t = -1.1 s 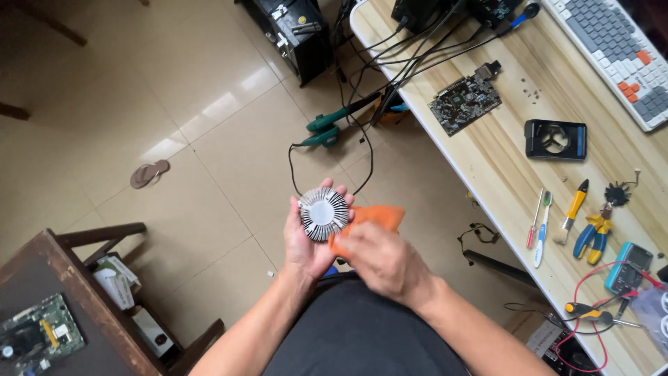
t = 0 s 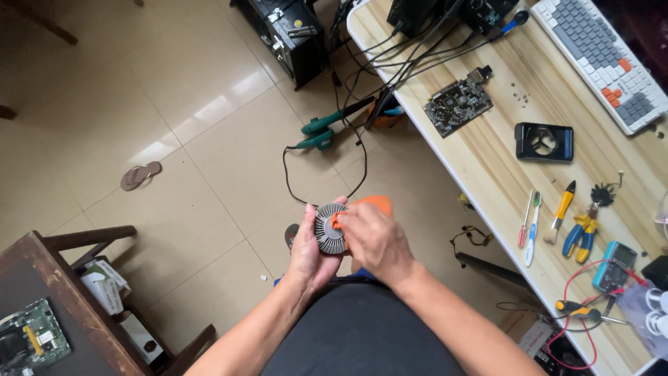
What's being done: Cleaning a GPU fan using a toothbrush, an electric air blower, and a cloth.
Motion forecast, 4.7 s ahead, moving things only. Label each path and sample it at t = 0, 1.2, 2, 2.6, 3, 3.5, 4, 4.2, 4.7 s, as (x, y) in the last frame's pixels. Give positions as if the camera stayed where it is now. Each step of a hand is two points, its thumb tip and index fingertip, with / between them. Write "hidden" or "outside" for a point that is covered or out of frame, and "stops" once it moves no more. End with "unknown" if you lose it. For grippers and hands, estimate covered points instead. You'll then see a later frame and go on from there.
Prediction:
round finned metal heatsink: (331, 228) (333, 225) (326, 214) (341, 232) (344, 245) (344, 248) (349, 231) (356, 232) (402, 202)
orange cloth: (371, 207) (389, 212) (375, 255) (376, 213) (363, 224) (370, 196) (363, 222) (410, 213) (429, 207)
left hand: (311, 206)/(345, 199) (306, 200)/(344, 193) (295, 195)/(335, 180) (318, 213)/(352, 199) (327, 213)/(360, 224) (326, 209)/(359, 224) (323, 201)/(361, 207) (332, 204)/(363, 207) (373, 171)/(406, 183)
right hand: (334, 232)/(328, 226) (344, 230)/(335, 221) (409, 226)/(399, 224) (385, 209)/(381, 198) (363, 215)/(355, 208) (343, 223)/(340, 216) (363, 226)/(359, 218) (361, 226)/(359, 219) (444, 218)/(443, 211)

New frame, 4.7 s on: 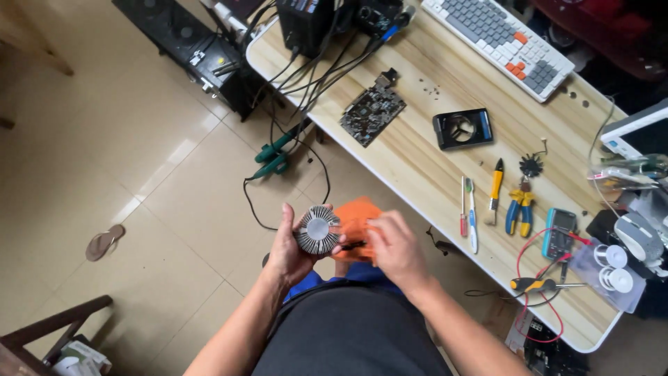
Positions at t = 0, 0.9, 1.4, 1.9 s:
round finned metal heatsink: (318, 230) (401, 174) (412, 171) (412, 171)
orange cloth: (355, 225) (414, 267) (416, 266) (350, 255)
left hand: (290, 204)/(331, 204) (386, 179)/(379, 174) (374, 199)/(378, 189) (345, 264)/(348, 251)
right hand: (371, 232)/(370, 226) (410, 282)/(410, 277) (414, 271)/(412, 266) (384, 265)/(373, 237)

